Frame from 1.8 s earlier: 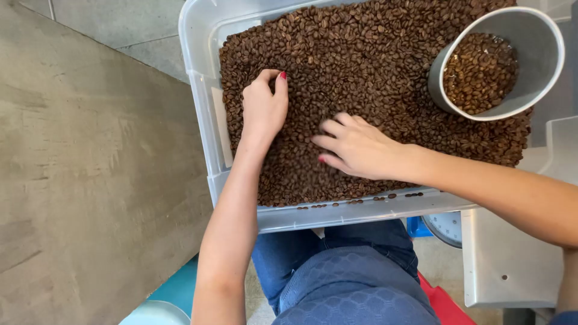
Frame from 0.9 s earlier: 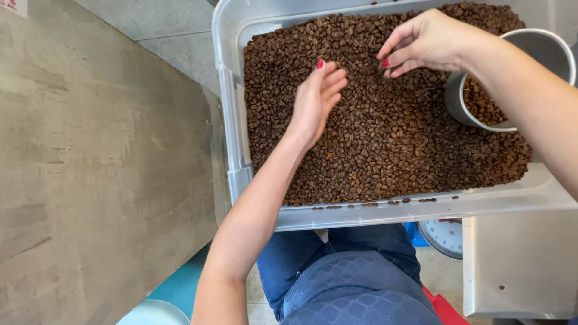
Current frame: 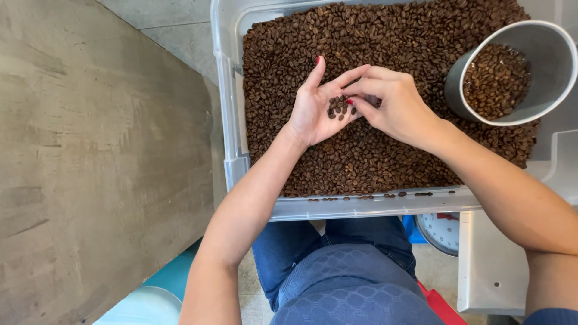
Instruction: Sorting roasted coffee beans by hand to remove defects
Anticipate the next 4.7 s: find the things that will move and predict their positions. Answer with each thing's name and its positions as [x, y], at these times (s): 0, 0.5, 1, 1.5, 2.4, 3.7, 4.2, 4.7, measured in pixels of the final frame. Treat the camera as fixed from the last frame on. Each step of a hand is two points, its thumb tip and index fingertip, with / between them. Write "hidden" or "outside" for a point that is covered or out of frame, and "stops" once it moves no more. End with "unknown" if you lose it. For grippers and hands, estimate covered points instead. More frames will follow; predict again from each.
left hand: [322, 58]/[372, 68] [320, 55]/[374, 65] [339, 82]/[347, 94] [330, 79]/[345, 97] [327, 78]/[344, 97] [326, 78]/[345, 96] [330, 74]/[342, 88] [331, 77]/[341, 89]
right hand: [351, 101]/[340, 93] [409, 66]/[401, 70] [396, 108]/[386, 105] [363, 136]/[357, 121] [328, 130]/[324, 126] [347, 174]/[342, 165] [365, 156]/[361, 171] [348, 187]/[343, 177]

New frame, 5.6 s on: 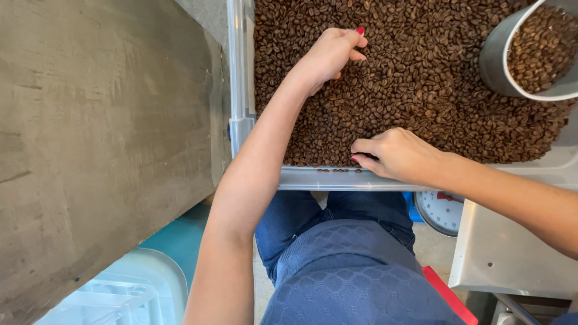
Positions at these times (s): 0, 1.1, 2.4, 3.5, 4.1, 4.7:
right hand: [357, 159]/[357, 155] [351, 125]/[342, 124] [375, 106]/[370, 109] [336, 141]/[336, 137] [374, 88]/[371, 94] [379, 89]/[380, 87]

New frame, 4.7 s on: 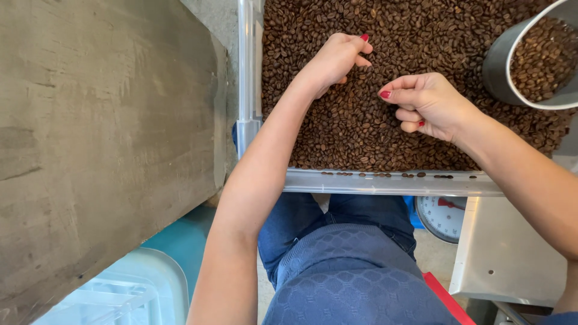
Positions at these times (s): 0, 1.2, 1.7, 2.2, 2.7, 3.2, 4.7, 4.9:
left hand: [363, 37]/[373, 52] [362, 41]/[372, 55] [360, 44]/[369, 59] [357, 51]/[369, 61] [356, 49]/[368, 60] stops
right hand: [383, 97]/[384, 95] [369, 109]/[368, 101] [400, 101]/[392, 104] [367, 132]/[357, 133] [368, 148]/[356, 143] [362, 151]/[355, 147] [366, 119]/[358, 127] [370, 118]/[358, 126]

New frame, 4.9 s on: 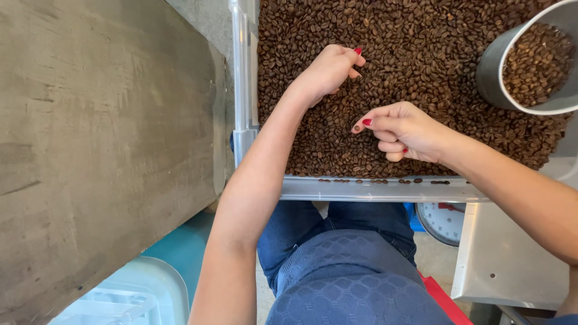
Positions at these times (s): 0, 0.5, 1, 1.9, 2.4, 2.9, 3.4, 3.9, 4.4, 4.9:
left hand: [353, 54]/[364, 66] [356, 58]/[367, 69] [356, 58]/[367, 71] [359, 55]/[371, 65] [359, 55]/[371, 65] [358, 58]/[375, 63] [357, 55]/[369, 65] [358, 56]/[372, 68] stops
right hand: [366, 124]/[354, 133] [382, 143]/[378, 154] [391, 91]/[385, 83] [389, 93]/[380, 86] [381, 95]/[374, 90] [421, 68]/[425, 77] [391, 87]/[376, 83] [384, 91]/[377, 87] [411, 77]/[406, 77] [401, 78]/[390, 82]

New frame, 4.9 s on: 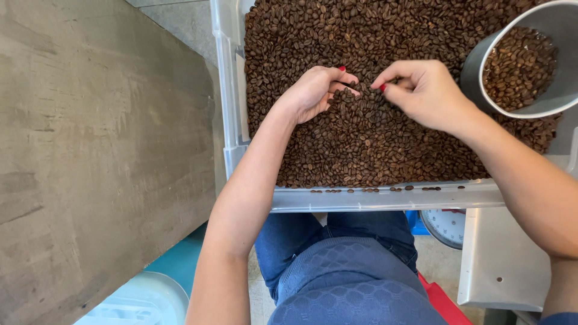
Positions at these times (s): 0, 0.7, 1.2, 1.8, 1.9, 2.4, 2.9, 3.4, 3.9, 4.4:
left hand: [345, 74]/[360, 80] [338, 71]/[351, 82] [338, 72]/[351, 81] [346, 75]/[360, 79] [345, 74]/[361, 79] [340, 72]/[352, 82] [340, 71]/[353, 81] [342, 70]/[357, 81] [335, 73]/[350, 81] [320, 63]/[337, 74]
right hand: [383, 89]/[373, 92] [378, 96]/[367, 90] [376, 92]/[370, 90] [402, 73]/[390, 89] [400, 74]/[385, 83] [393, 90]/[383, 87] [381, 101]/[370, 93] [386, 101]/[378, 92] [365, 56]/[363, 52] [345, 43]/[349, 42]

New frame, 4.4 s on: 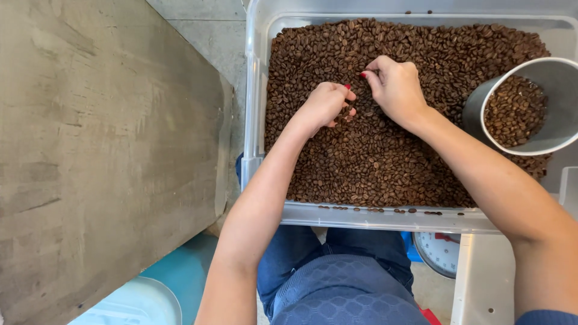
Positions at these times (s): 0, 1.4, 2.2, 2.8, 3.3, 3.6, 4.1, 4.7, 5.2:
left hand: [342, 89]/[355, 100] [353, 69]/[353, 60] [352, 66]/[353, 65] [345, 69]/[356, 65] [344, 75]/[358, 74] [342, 72]/[357, 74] [347, 73]/[360, 73] [343, 75]/[363, 77] [346, 75]/[354, 75]
right hand: [364, 74]/[367, 73] [378, 97]/[371, 72] [365, 96]/[362, 83] [362, 92]/[361, 84] [381, 89]/[379, 91] [398, 96]/[380, 94] [373, 92]/[367, 86] [402, 79]/[392, 86] [364, 88]/[357, 83]

